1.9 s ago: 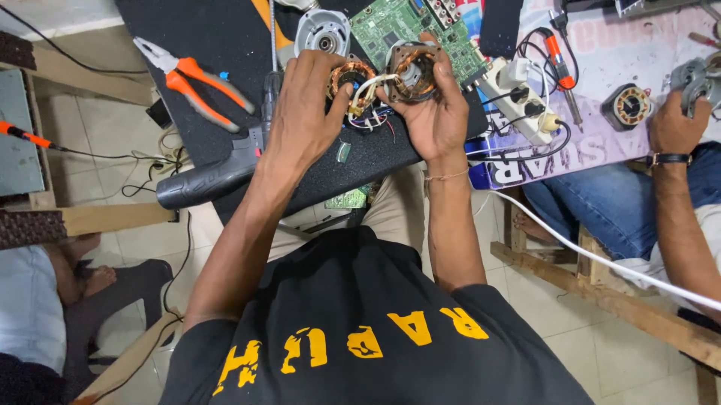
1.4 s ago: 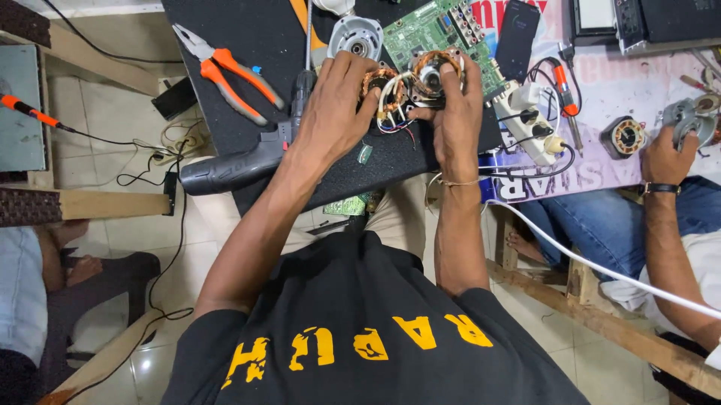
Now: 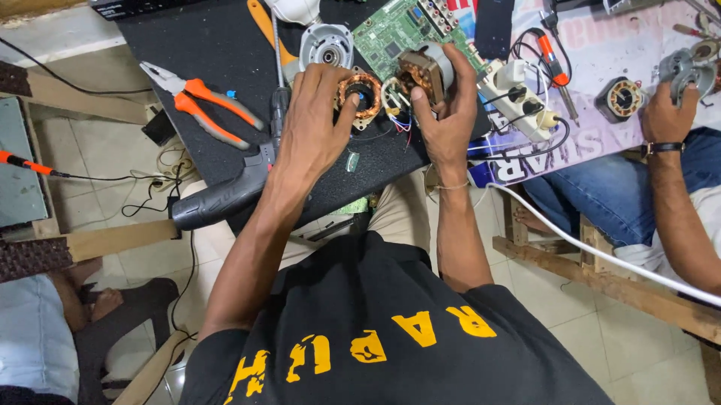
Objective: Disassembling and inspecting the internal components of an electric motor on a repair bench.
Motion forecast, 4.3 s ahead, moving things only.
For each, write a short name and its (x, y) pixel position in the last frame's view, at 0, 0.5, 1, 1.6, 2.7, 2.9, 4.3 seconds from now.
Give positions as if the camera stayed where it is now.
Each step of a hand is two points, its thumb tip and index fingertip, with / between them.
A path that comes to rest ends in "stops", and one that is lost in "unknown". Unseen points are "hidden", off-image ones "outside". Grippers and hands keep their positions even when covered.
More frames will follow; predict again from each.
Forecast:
left hand: (352, 96)/(351, 77) (355, 101)/(352, 92) (368, 114)/(357, 115) (371, 116)/(362, 104) (374, 118)/(366, 110) (372, 118)/(365, 110) (373, 112)/(367, 107)
right hand: (417, 88)/(448, 49) (425, 89)/(455, 56) (430, 85)/(456, 53) (430, 85)/(457, 54) (431, 83)/(458, 51) stops

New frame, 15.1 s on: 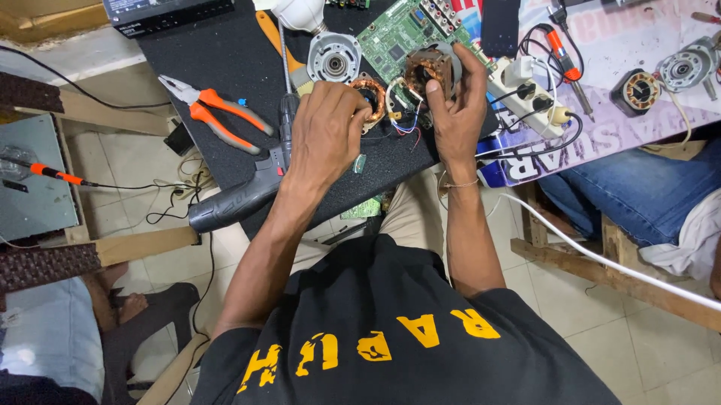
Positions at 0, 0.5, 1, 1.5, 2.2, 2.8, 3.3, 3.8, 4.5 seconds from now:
motor stator in grey housing with wires: (433, 72) (432, 75) (431, 76) (438, 78) (446, 75) (443, 75) (439, 77) (437, 77) (374, 84)
left hand: (364, 108)/(360, 114) (356, 101)/(352, 104) (378, 115)/(366, 108) (380, 116)/(377, 115) (422, 107)/(411, 89) (412, 78)/(403, 85) (406, 83)/(410, 65) (423, 107)/(410, 81) (348, 107)/(342, 102)
right hand: (433, 80)/(457, 47) (433, 81)/(456, 49) (433, 82)/(456, 51) (437, 84)/(461, 53) (439, 86)/(465, 53) (439, 87)/(465, 53) (437, 88)/(462, 54) (435, 89)/(459, 55) (370, 96)/(383, 60)

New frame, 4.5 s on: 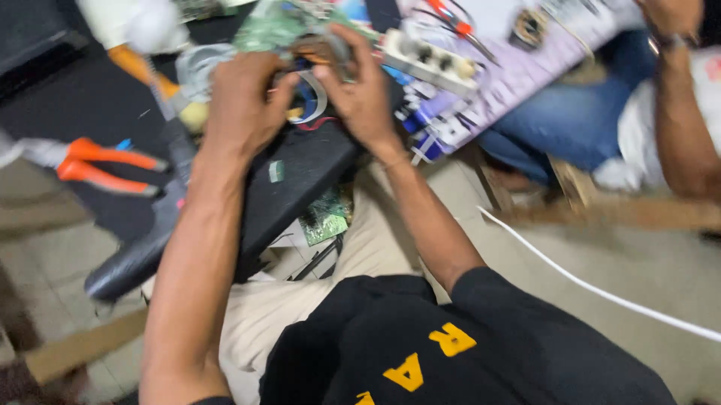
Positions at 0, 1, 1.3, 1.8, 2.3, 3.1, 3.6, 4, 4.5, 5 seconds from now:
motor stator in grey housing with wires: (321, 56) (364, 62) (359, 61) (366, 59) (364, 50) (354, 49) (355, 44) (358, 46) (367, 45) (376, 55)
left hand: (294, 79)/(288, 75) (339, 56)/(321, 66) (339, 58)/(328, 62) (372, 94)/(350, 22) (376, 61)/(359, 6) (344, 26)/(350, 30) (354, 38)/(355, 32) (363, 46)/(359, 25) (348, 25)/(349, 24) (365, 52)/(356, 34)
right hand: (317, 68)/(330, 30) (361, 69)/(381, 37) (373, 65)/(378, 38) (374, 63)/(381, 38) (373, 57)/(379, 34) (368, 61)/(376, 42) (365, 61)/(375, 41) (357, 58)/(371, 35) (393, 59)/(395, 37) (402, 67)/(400, 39)

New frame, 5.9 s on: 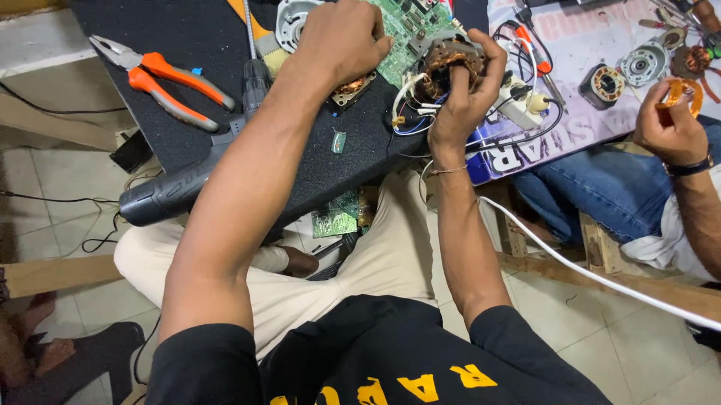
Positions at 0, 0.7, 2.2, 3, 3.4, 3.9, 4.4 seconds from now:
left hand: (392, 38)/(373, 46) (423, 32)/(406, 34) (425, 56)/(425, 37) (427, 49)/(422, 44) (427, 48)/(422, 44) (428, 49)/(420, 45) (427, 48)/(414, 48)
right hand: (456, 65)/(474, 37) (448, 67)/(465, 36) (443, 66)/(454, 37) stops

